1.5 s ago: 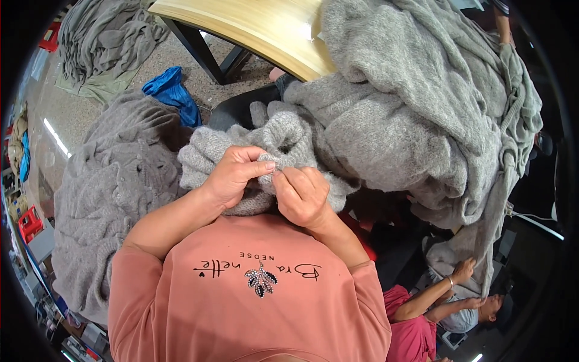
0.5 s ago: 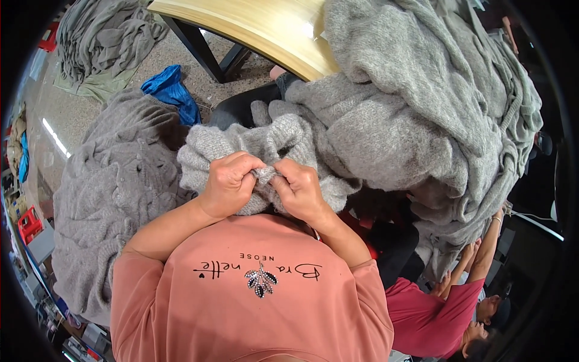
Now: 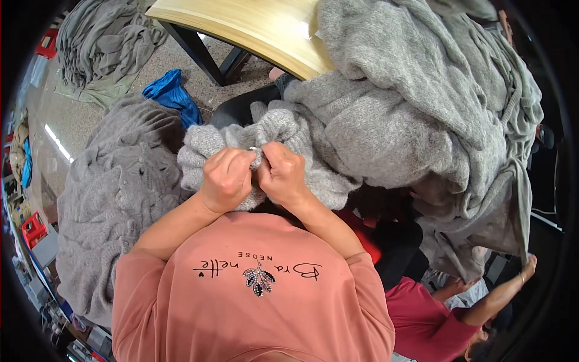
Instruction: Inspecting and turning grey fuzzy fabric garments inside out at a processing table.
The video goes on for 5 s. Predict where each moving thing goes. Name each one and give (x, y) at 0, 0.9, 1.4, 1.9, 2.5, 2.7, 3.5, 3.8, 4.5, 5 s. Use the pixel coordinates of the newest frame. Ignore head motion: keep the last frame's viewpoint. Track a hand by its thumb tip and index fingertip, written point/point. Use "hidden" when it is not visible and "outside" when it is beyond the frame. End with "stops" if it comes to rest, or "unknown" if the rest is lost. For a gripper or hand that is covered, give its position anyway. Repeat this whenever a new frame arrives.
grey fuzzy knit garment: (262, 140) (267, 151) (270, 147) (275, 159) (273, 162) (271, 160) (283, 155) (272, 151) stops
left hand: (243, 164)/(252, 156) (257, 172)/(256, 170) (267, 185)/(265, 185) (256, 169)/(256, 169) (228, 147)/(232, 146) (230, 152)/(233, 149) (278, 176)/(281, 172) (270, 170)/(273, 167) (266, 175)/(271, 170) (266, 177)/(270, 177)
right hand: (268, 158)/(266, 157) (276, 172)/(277, 168) (270, 173)/(269, 171) (287, 173)/(291, 156) (312, 187)/(314, 176) (311, 192)/(309, 182) (289, 182)/(288, 177) (287, 172)/(285, 163) (282, 182)/(278, 170) (287, 185)/(284, 177)

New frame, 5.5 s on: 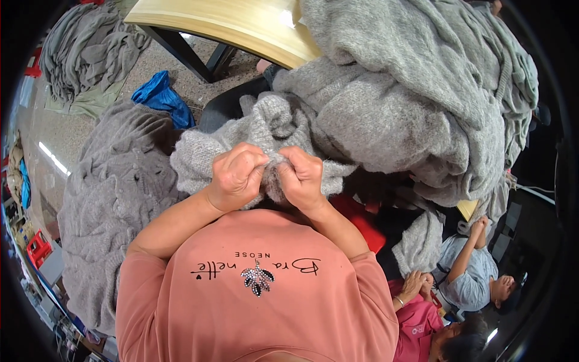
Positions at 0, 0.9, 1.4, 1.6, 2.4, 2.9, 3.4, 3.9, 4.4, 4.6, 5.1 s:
grey fuzzy knit garment: (267, 143) (279, 156) (280, 152) (279, 155) (285, 146) (296, 147) (268, 155) (280, 154) (274, 149) (267, 145) (270, 148)
left hand: (259, 161)/(262, 161) (263, 184)/(266, 182) (264, 183)/(269, 181) (272, 184)/(275, 178) (246, 176)/(243, 175) (250, 173)/(255, 170) (244, 144)/(246, 143) (270, 152)/(270, 152) (268, 170)/(269, 166) (263, 172)/(267, 163) (258, 175)/(264, 168)
right hand: (280, 164)/(278, 156) (288, 194)/(289, 183) (285, 193)/(286, 185) (295, 192)/(296, 182) (257, 176)/(259, 170) (251, 163)/(260, 165) (297, 175)/(300, 169) (282, 200)/(271, 192) (283, 177)/(280, 173) (280, 169)/(279, 165) (279, 175)/(276, 166)

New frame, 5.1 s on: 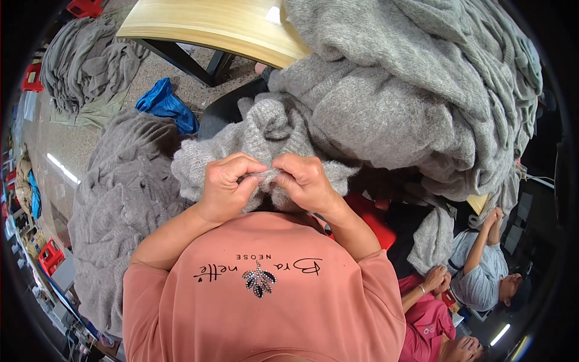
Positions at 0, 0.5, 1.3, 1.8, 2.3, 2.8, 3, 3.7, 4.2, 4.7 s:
grey fuzzy knit garment: (267, 150) (263, 150) (257, 151) (232, 147) (252, 158) (272, 154) (269, 152) (296, 142) (278, 143) (266, 147)
left hand: (257, 178)/(262, 171) (255, 174)/(259, 172) (246, 158)/(244, 154) (276, 179)/(270, 177) (232, 139)/(232, 139) (272, 170)/(272, 166) (268, 172)/(268, 171) (241, 160)/(241, 157) (225, 162)/(232, 155) (249, 169)/(256, 167)
right hand: (277, 177)/(274, 168) (276, 182)/(273, 179) (315, 149)/(311, 142) (279, 171)/(275, 170) (309, 179)/(312, 171) (277, 202)/(267, 199) (275, 187)/(270, 181) (252, 168)/(257, 161) (247, 172)/(255, 168) (273, 174)/(274, 171)

